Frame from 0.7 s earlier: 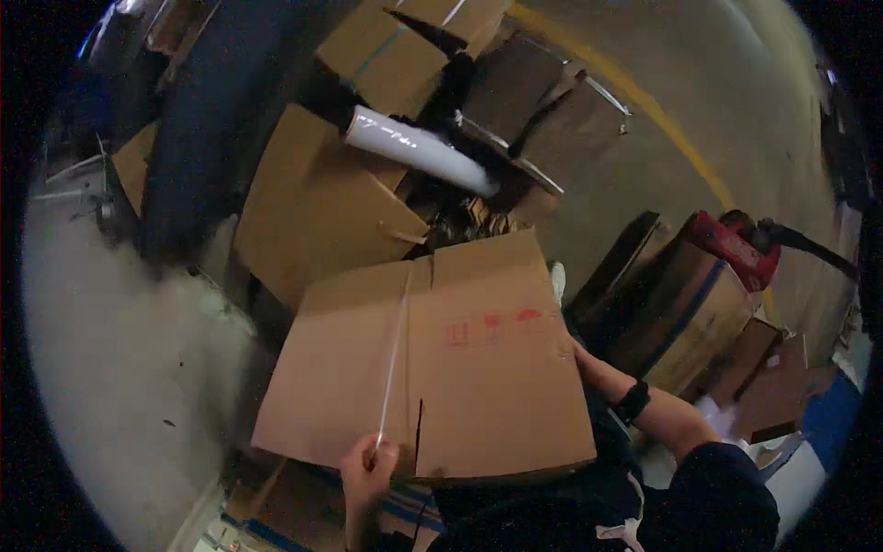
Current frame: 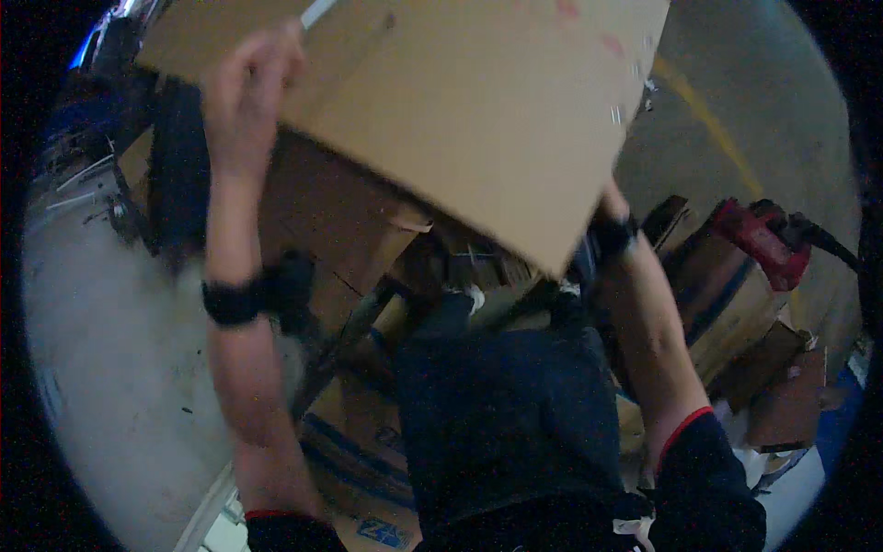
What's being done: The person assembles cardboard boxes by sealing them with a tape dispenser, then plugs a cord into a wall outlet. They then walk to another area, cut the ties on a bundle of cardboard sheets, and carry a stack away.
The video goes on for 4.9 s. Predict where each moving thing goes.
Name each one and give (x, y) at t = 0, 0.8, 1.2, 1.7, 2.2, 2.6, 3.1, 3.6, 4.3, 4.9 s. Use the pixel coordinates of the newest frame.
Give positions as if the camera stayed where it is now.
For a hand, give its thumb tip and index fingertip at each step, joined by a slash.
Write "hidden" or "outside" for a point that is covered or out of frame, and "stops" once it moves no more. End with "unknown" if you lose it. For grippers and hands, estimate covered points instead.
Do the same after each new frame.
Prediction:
strapped bundle of flat cardboard: (455, 97) (389, 117) stops
roll of stretch film: (425, 132) (425, 132) (437, 146) (494, 153) (474, 190) (451, 184) stops
stack of large flattened cardboard boxes: (338, 214) (338, 214) (338, 214) (338, 214) (338, 214) (306, 210) (288, 225) (341, 226) (355, 239) (268, 332)
left hand: (305, 37)/(308, 44) (363, 287)/(368, 288) (397, 267)/(402, 263) (411, 279)/(417, 276) (353, 277)/(367, 269) (361, 246)/(367, 243) (286, 269)/(287, 268) unknown
right hand: (598, 114)/(578, 107) (400, 171)/(392, 156) (352, 155)/(355, 147) (496, 189)/(498, 175) (487, 227)/(480, 202) (416, 252)/(405, 231) (388, 107)/(395, 95) (401, 93)/(410, 83) (464, 146)/(471, 142) (460, 272)/(467, 259)

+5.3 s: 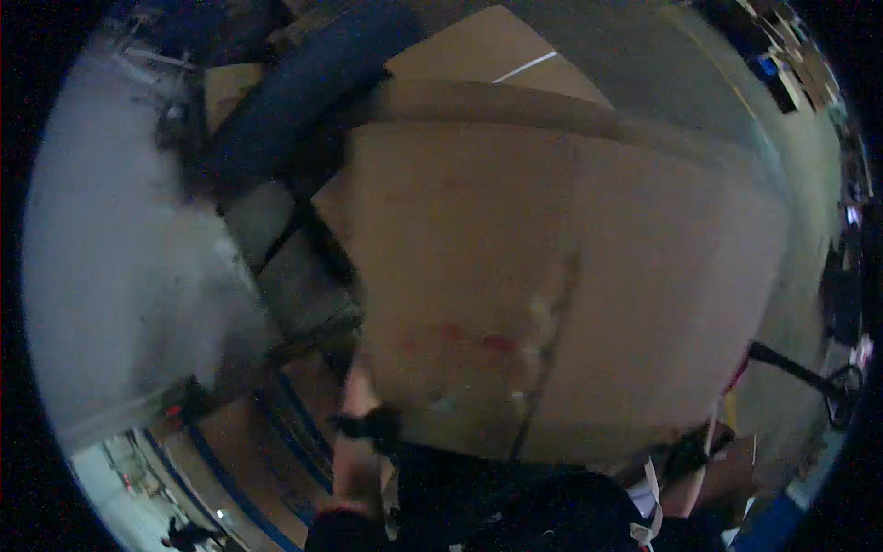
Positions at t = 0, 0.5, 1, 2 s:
stack of large flattened cardboard boxes: (559, 283) (743, 349) (726, 273) (839, 198)
right hand: (677, 335)/(663, 325) (736, 419)/(730, 409) (757, 397)/(751, 391) (815, 312)/(811, 306)

